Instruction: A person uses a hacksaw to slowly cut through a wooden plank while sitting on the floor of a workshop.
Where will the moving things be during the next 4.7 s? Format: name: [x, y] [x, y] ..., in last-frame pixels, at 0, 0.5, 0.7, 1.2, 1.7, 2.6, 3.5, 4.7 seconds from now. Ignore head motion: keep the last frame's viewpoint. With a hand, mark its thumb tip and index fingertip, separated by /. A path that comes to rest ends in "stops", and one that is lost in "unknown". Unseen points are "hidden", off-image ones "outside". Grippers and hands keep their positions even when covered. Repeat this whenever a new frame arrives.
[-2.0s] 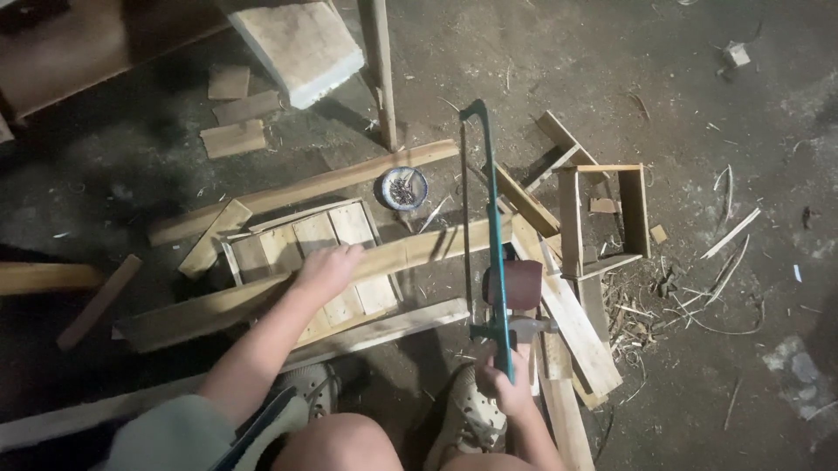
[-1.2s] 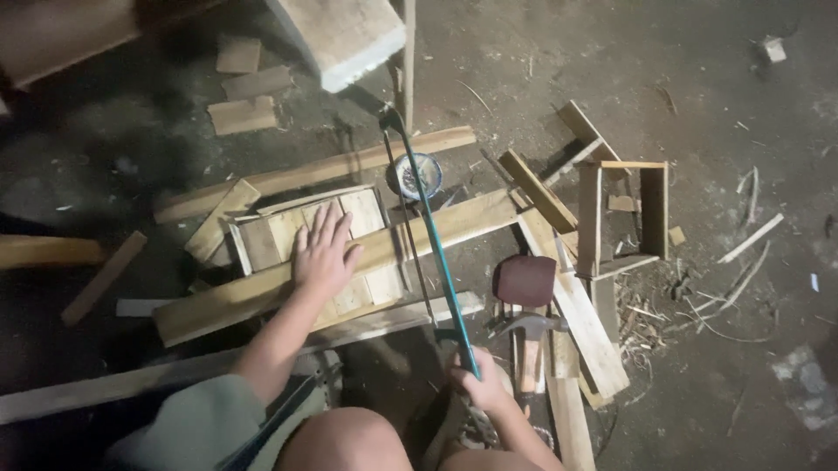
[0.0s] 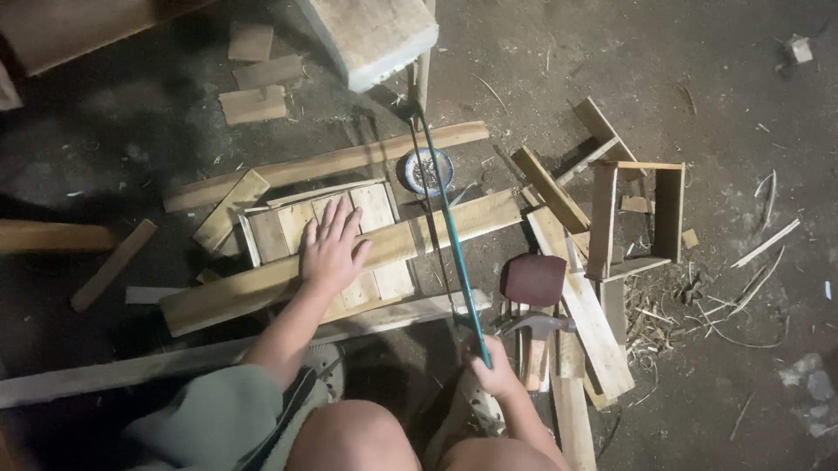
teal hacksaw: [454, 239] [444, 234] [439, 235] [436, 243] [428, 201] [439, 253] [428, 242] [422, 221]
left hand: [369, 239]/[357, 206] [388, 272]/[375, 222] [392, 272]/[383, 223] [394, 268]/[382, 222] [393, 267]/[386, 224] [382, 245]/[376, 211] stops
right hand: [468, 357]/[469, 361] [469, 363]/[465, 364] [464, 360]/[459, 360] [462, 366]/[456, 363] [445, 323]/[449, 307] [471, 367]/[468, 359] [481, 346]/[478, 374] [465, 320]/[464, 348]

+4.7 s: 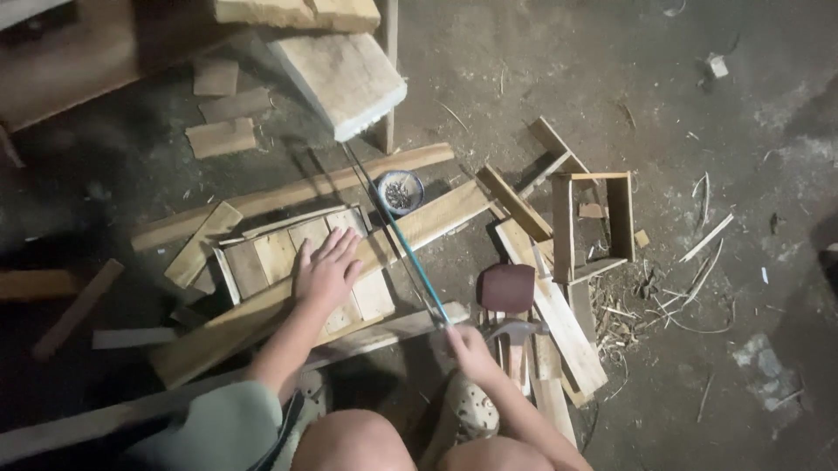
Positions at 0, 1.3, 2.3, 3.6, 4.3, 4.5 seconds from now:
teal hacksaw: [399, 237] [390, 222] [405, 232] [417, 262] [426, 283] [417, 254]
left hand: [362, 258]/[356, 233] [370, 264]/[360, 233] [378, 273]/[360, 234] stops
right hand: [448, 329]/[450, 356] [441, 313]/[445, 345] [453, 329]/[455, 360] [465, 365]/[463, 379] [481, 388]/[482, 418] [468, 352]/[468, 376]

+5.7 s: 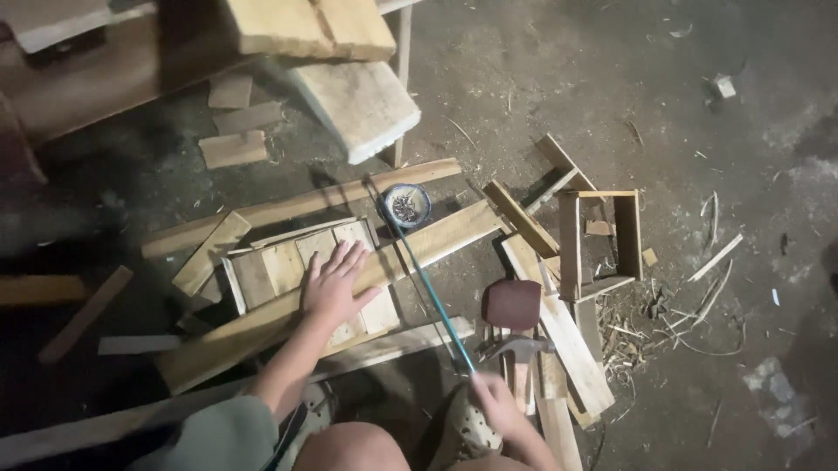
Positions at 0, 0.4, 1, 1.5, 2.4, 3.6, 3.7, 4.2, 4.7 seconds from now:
teal hacksaw: [422, 275] [443, 296] [446, 315] [417, 272] [406, 241] [399, 235] [409, 245] [404, 235] [404, 233]
right hand: [474, 376]/[477, 403] [487, 407]/[480, 422] [490, 411]/[483, 419] [473, 367]/[477, 395] [450, 327]/[453, 361] [443, 317]/[442, 349] [455, 339]/[454, 370] [451, 334]/[452, 359] [456, 332]/[459, 365]

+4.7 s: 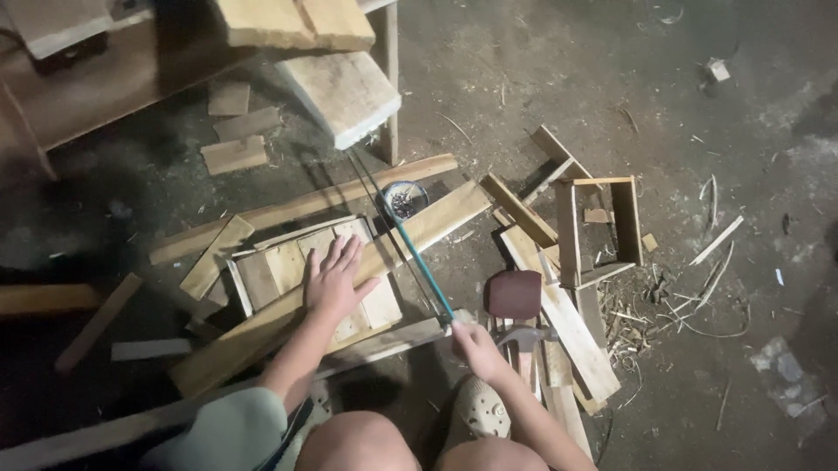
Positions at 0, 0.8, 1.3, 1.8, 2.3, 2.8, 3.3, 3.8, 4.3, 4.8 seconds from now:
teal hacksaw: [403, 237] [422, 277] [406, 252] [403, 240] [414, 262] [431, 288] [434, 294] [440, 300] [439, 291] [423, 275]
right hand: [458, 331]/[462, 364] [473, 377]/[476, 404] [456, 344]/[463, 373] [456, 333]/[459, 360] [468, 353]/[471, 383] [481, 385]/[482, 410] [488, 386]/[486, 405] [496, 398]/[492, 408] [491, 391]/[486, 409] [479, 369]/[477, 393]

